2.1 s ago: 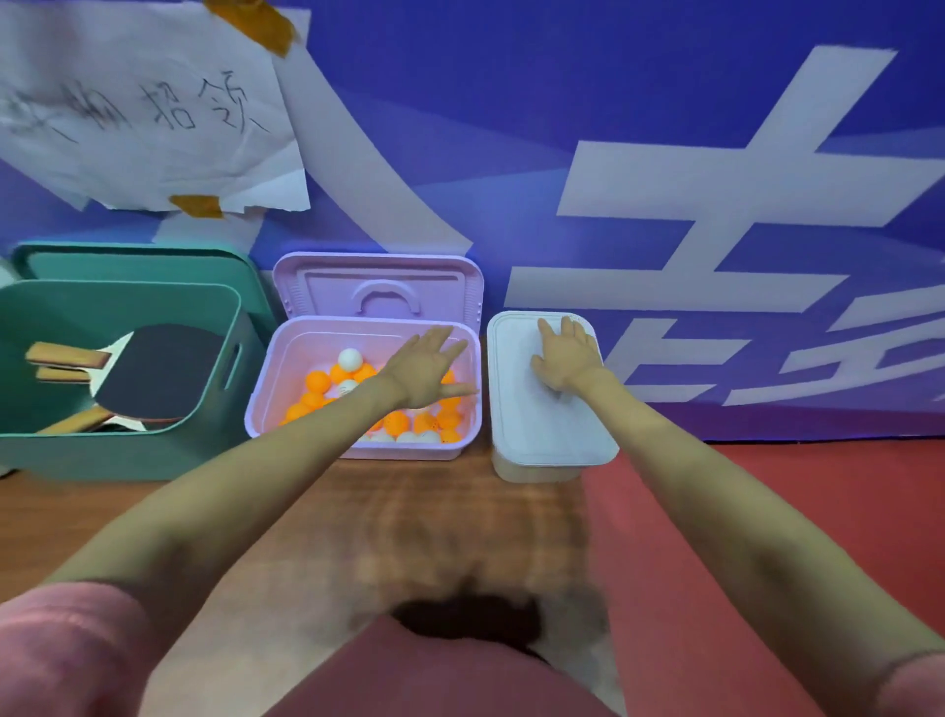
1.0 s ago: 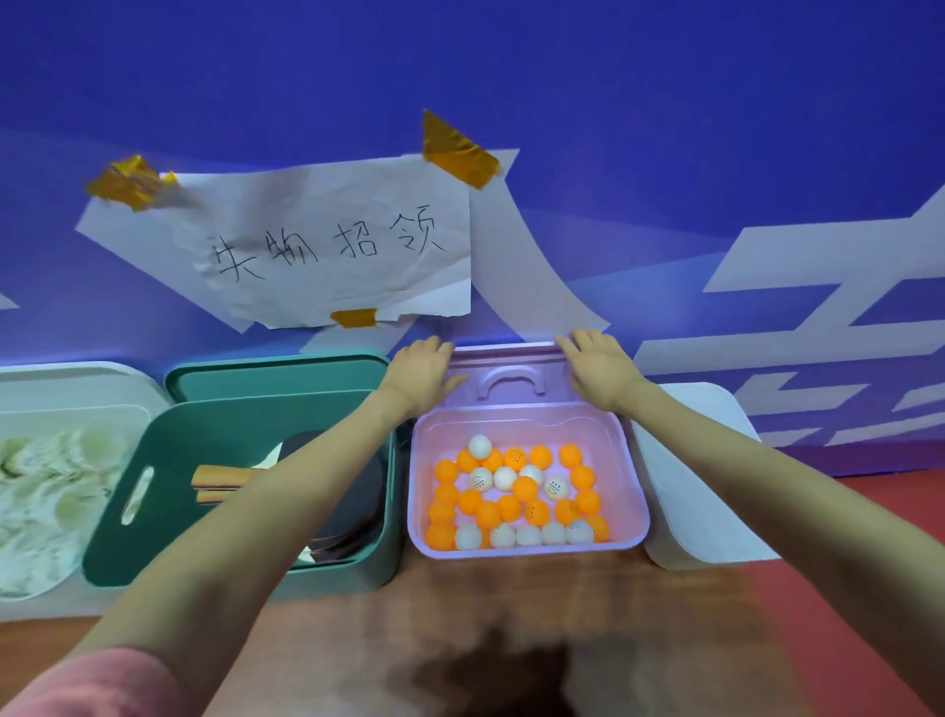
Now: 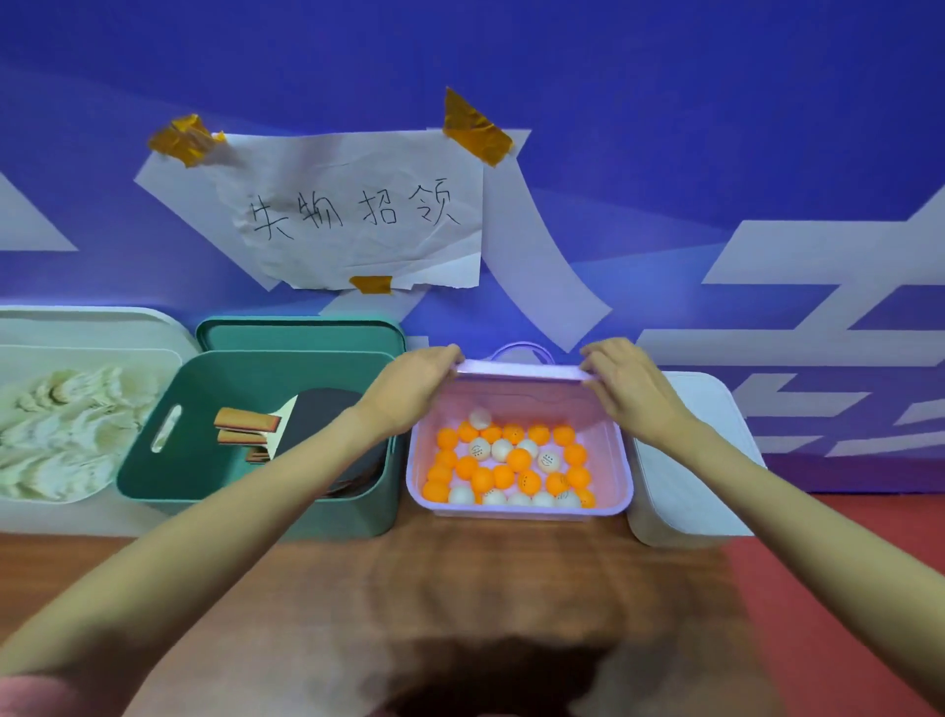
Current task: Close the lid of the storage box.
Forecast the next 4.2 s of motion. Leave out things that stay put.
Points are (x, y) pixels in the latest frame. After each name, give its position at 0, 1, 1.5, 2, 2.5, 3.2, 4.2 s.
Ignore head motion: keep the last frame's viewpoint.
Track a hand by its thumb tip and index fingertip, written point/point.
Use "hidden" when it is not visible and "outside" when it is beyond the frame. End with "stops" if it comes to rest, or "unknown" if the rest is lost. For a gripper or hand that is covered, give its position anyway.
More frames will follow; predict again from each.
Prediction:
purple lid with handle: (520, 384) (519, 437) stops
left hand: (441, 378)/(452, 366) (443, 507)/(452, 478) (441, 506)/(454, 482) (438, 509)/(456, 488) (427, 510)/(448, 491) (359, 594)/(365, 546) (137, 422)/(143, 420)
right hand: (591, 380)/(593, 374) (583, 505)/(574, 478) (585, 511)/(573, 484) (596, 520)/(581, 499) (591, 531)/(578, 508) (467, 553)/(480, 495) (391, 451)/(413, 412)

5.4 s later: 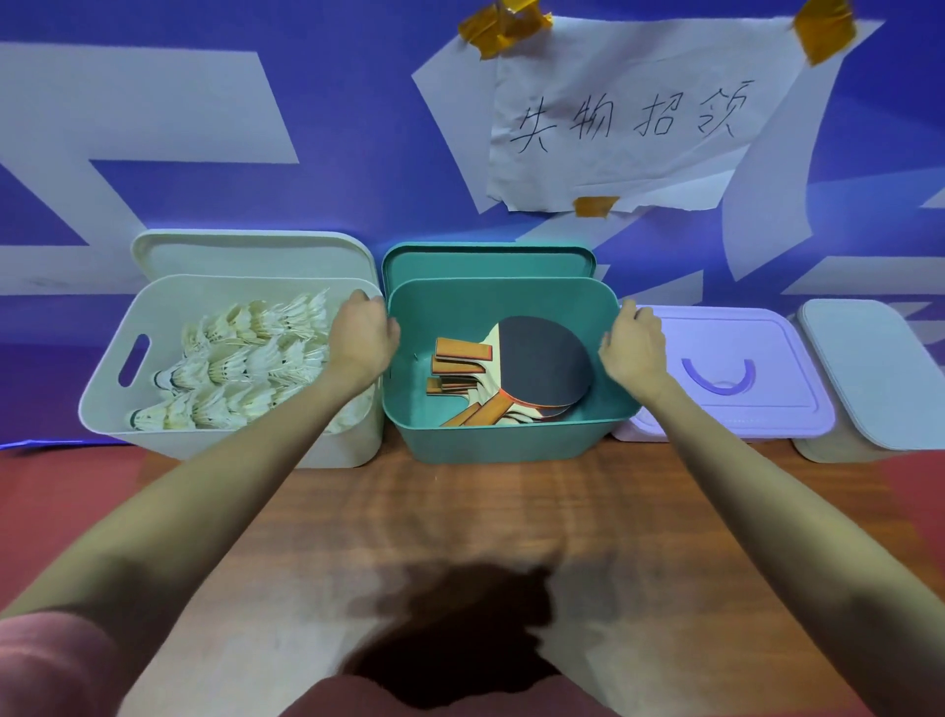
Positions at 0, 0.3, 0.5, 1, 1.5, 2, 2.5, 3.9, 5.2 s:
green plastic lid: (489, 265) (481, 265) (483, 266) (485, 261) (516, 291) (514, 341) stops
left hand: (386, 314)/(377, 315) (403, 240)/(398, 229) (416, 248)/(411, 243) (413, 227)/(412, 225) (426, 282)/(422, 271) (429, 417)/(434, 404) (436, 435)/(441, 421) (390, 414)/(415, 397) (391, 381)/(387, 388)
right hand: (614, 337)/(630, 309) (563, 269)/(561, 240) (548, 263)/(550, 244) (570, 242)/(564, 240) (618, 284)/(613, 277) (598, 413)/(598, 396) (599, 416)/(599, 402) (595, 421)/(590, 406) (645, 372)/(634, 378)

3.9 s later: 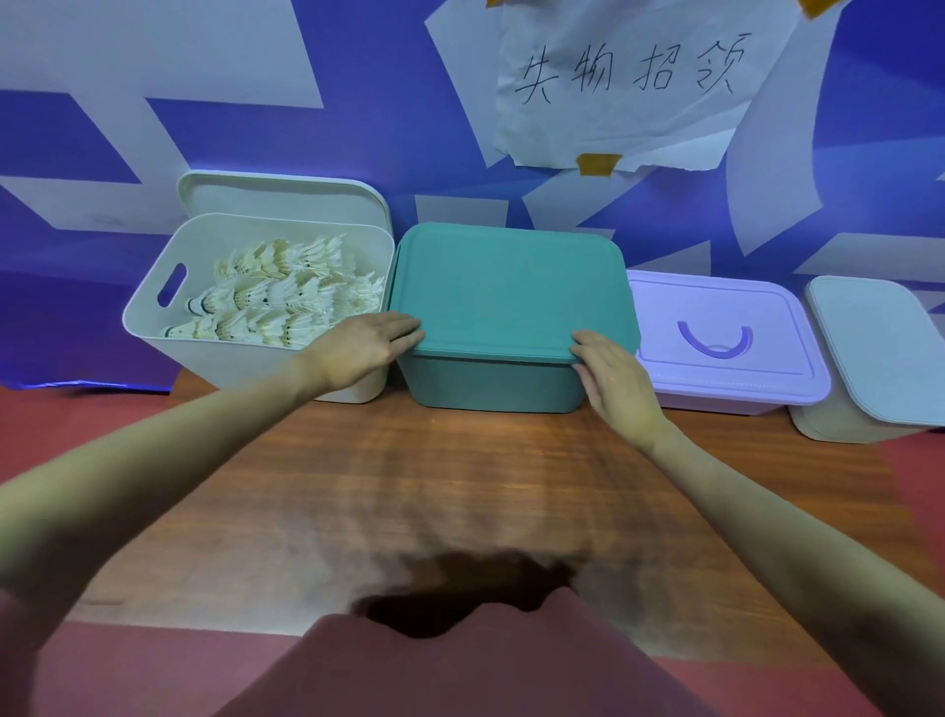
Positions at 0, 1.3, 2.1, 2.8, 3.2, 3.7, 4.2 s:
left hand: (388, 340)/(412, 328) (392, 313)/(389, 321) (398, 308)/(386, 310) (389, 318)/(383, 302) (384, 329)/(389, 330) (400, 255)/(395, 254) (422, 234)/(413, 226)
right hand: (580, 364)/(577, 350) (635, 323)/(624, 329) (634, 318)/(622, 322) (630, 320)/(639, 291) (629, 330)/(629, 293) (546, 328)/(559, 292) (380, 347)/(409, 285)

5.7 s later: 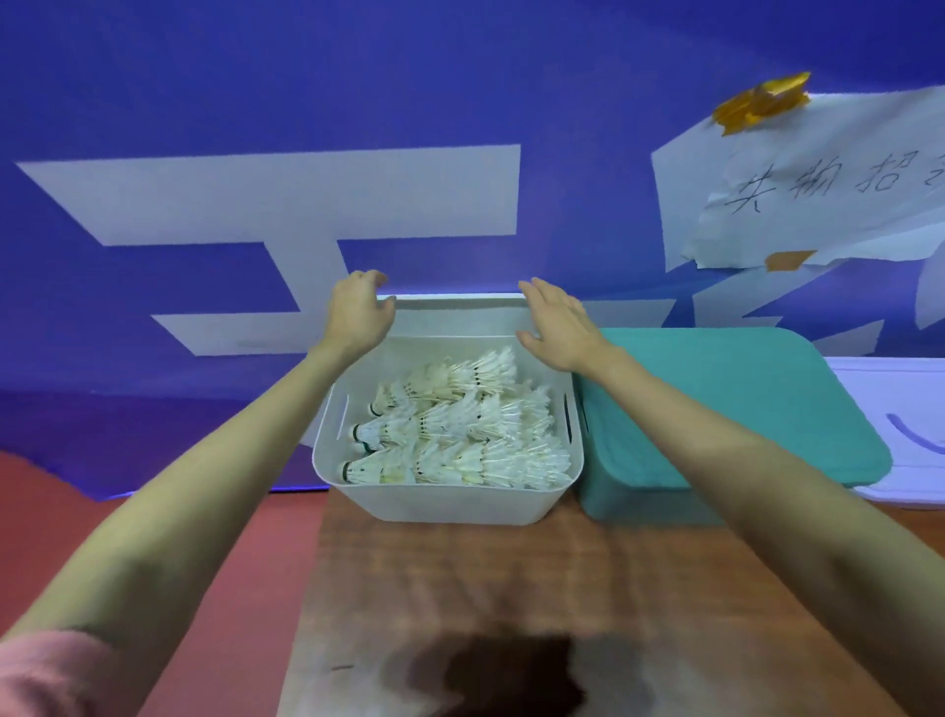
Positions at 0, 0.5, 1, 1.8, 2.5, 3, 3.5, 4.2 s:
large white plastic lid: (455, 316) (447, 322) (445, 300) (447, 404) stops
left hand: (385, 296)/(380, 278) (378, 305)/(380, 299) (354, 277)/(365, 268) (359, 482)/(367, 468) (320, 452)/(307, 440) (321, 458)/(323, 439) (316, 451)/(313, 449) (320, 462)/(319, 471)
right hand: (520, 330)/(526, 283) (513, 300)/(517, 310) (527, 269)/(533, 284) (543, 486)/(536, 464) (504, 498)/(487, 434) (506, 491)/(490, 437) (497, 493)/(481, 442) (491, 491)/(478, 447)

